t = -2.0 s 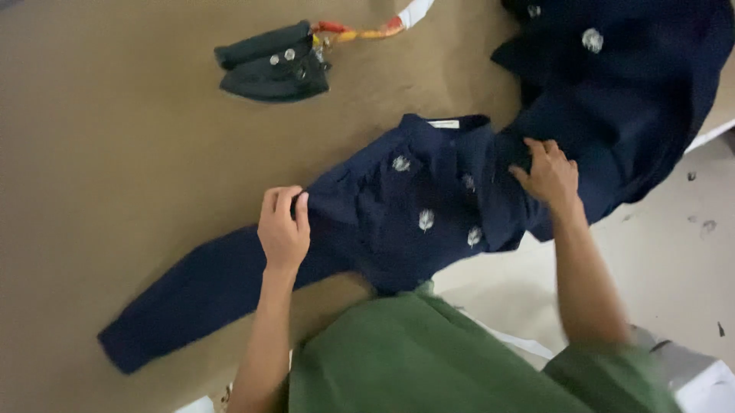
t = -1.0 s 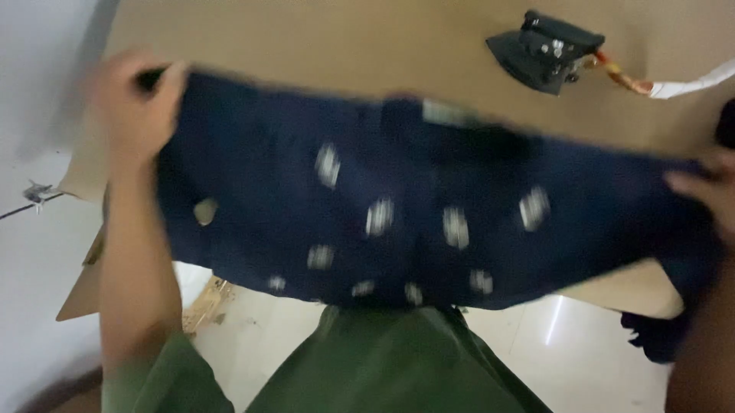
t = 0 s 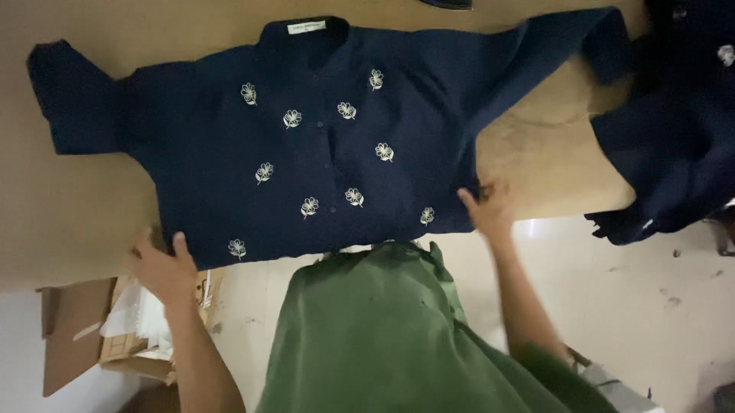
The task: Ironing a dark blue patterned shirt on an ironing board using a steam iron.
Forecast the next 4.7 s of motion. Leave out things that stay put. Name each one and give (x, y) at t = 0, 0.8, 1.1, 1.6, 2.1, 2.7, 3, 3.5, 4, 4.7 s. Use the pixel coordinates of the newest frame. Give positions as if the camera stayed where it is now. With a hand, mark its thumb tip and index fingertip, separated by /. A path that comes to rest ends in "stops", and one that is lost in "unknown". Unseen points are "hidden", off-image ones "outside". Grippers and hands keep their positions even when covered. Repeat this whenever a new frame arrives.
navy shirt with white flowers: (327, 172) (331, 173) (323, 154) (326, 168) stops
black steam iron: (448, 3) (448, 3) (448, 3) (448, 3) (381, 29) (294, 61) outside (340, 152) (303, 128) (266, 223)
left hand: (170, 233)/(154, 237) (256, 132)/(244, 110) (298, 79)/(287, 53) (281, 39)/(279, 24) (272, 41)/(259, 39) (289, 88)/(280, 84) (322, 95)/(311, 70) (328, 76)/(313, 77) (248, 51)/(234, 60) (153, 146)/(144, 155)
right hand: (488, 185)/(509, 186) (405, 104)/(415, 80) (341, 66)/(325, 42) outside outside (234, 17)/(276, 17) outside (305, 124)/(333, 120) (254, 110)/(280, 102) (209, 254)/(230, 231)

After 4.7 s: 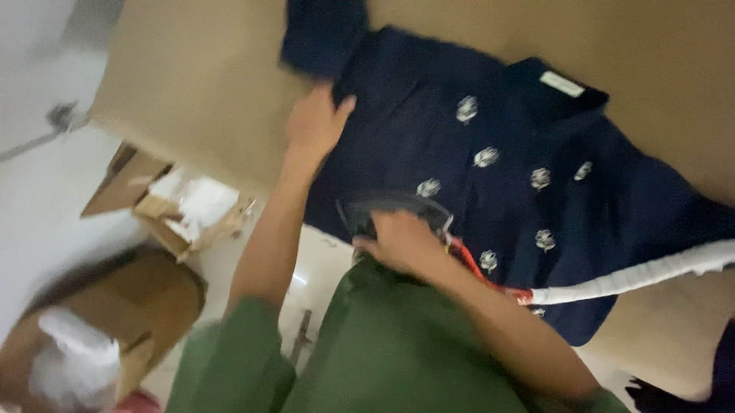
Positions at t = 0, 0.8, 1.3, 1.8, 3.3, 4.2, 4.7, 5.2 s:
navy shirt with white flowers: (488, 206) (488, 206) (488, 206) (488, 206) (490, 214) (545, 129) stops
black steam iron: (394, 224) (559, 291) (606, 331) (650, 304) (718, 307) stops
left hand: (350, 97)/(331, 96) (519, 268)/(515, 252) (697, 251)/(702, 235) (616, 154)/(607, 123) (478, 49)/(461, 39) (587, 66)/(597, 35) (589, 299)/(609, 285) (601, 293)/(615, 283)
right hand: (354, 243)/(373, 223) (557, 288)/(564, 292) (613, 322)/(630, 339) (673, 311)/(672, 310) (645, 163)/(657, 160) outside outside (672, 308)/(685, 302)

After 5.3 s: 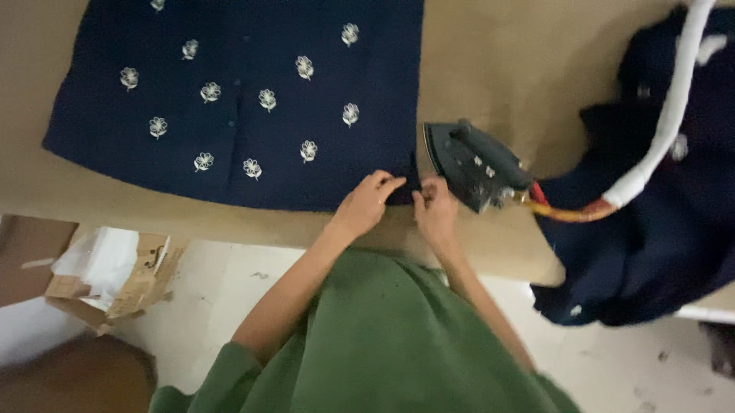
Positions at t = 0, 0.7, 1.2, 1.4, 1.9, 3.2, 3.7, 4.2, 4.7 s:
black steam iron: (477, 164) (477, 164) (438, 71) (421, 35) (411, 203) (258, 38) (239, 35) (191, 194) (95, 160)
left hand: (389, 196)/(399, 183) (423, 210)/(418, 194) (419, 204)/(418, 203) (417, 211)/(426, 203) (317, 206)/(307, 183) (236, 195)/(239, 189) (194, 196)/(204, 184) (86, 144)/(80, 142) (46, 73)/(51, 75)
right hand: (419, 193)/(425, 186) (444, 189)/(447, 181) (418, 30)/(448, 35) outside (380, 194)/(411, 173) outside/(242, 23) outside/(221, 5) (126, 189)/(169, 171) (23, 165)/(71, 153)

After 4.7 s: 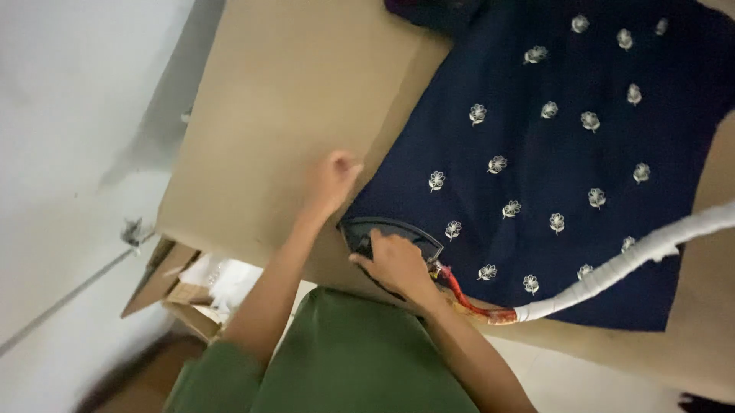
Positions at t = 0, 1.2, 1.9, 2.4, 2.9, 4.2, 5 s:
black steam iron: (390, 255) (462, 106) (370, 220) (469, 186) (549, 189) (583, 298) (722, 252)
left hand: (361, 167)/(351, 162) (375, 193)/(371, 195) (321, 120)/(314, 122) (388, 136)/(375, 134) (534, 311)/(559, 289) (603, 321)/(607, 311) (402, 181)/(373, 175)
right hand: (355, 265)/(375, 247) (448, 69)/(466, 85) (335, 225)/(360, 216) (468, 149)/(488, 157) (564, 154)/(574, 164) (612, 320)/(611, 305) outside

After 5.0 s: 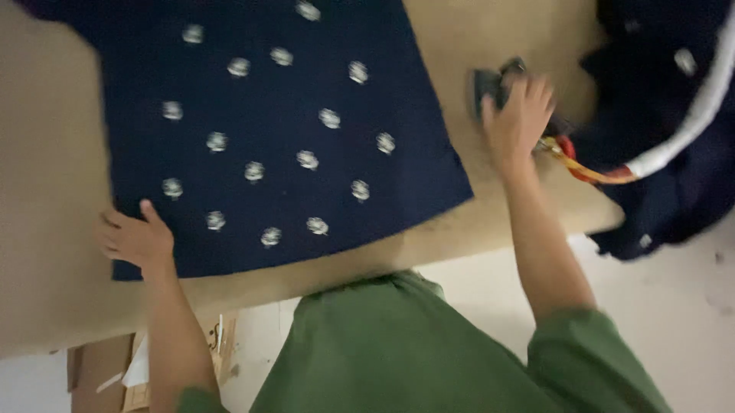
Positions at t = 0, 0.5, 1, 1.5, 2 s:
navy shirt with white flowers: (270, 109) (313, 237) (307, 274) (354, 319) outside
black steam iron: (511, 106) (536, 127) (536, 127) (536, 127) hidden
left hand: (152, 201)/(117, 210) (163, 350)/(148, 353) (234, 190)/(226, 171) (416, 260)/(426, 260) outside
right hand: (483, 106)/(506, 90) (464, 281)/(476, 270) (413, 276)/(432, 256) outside outside

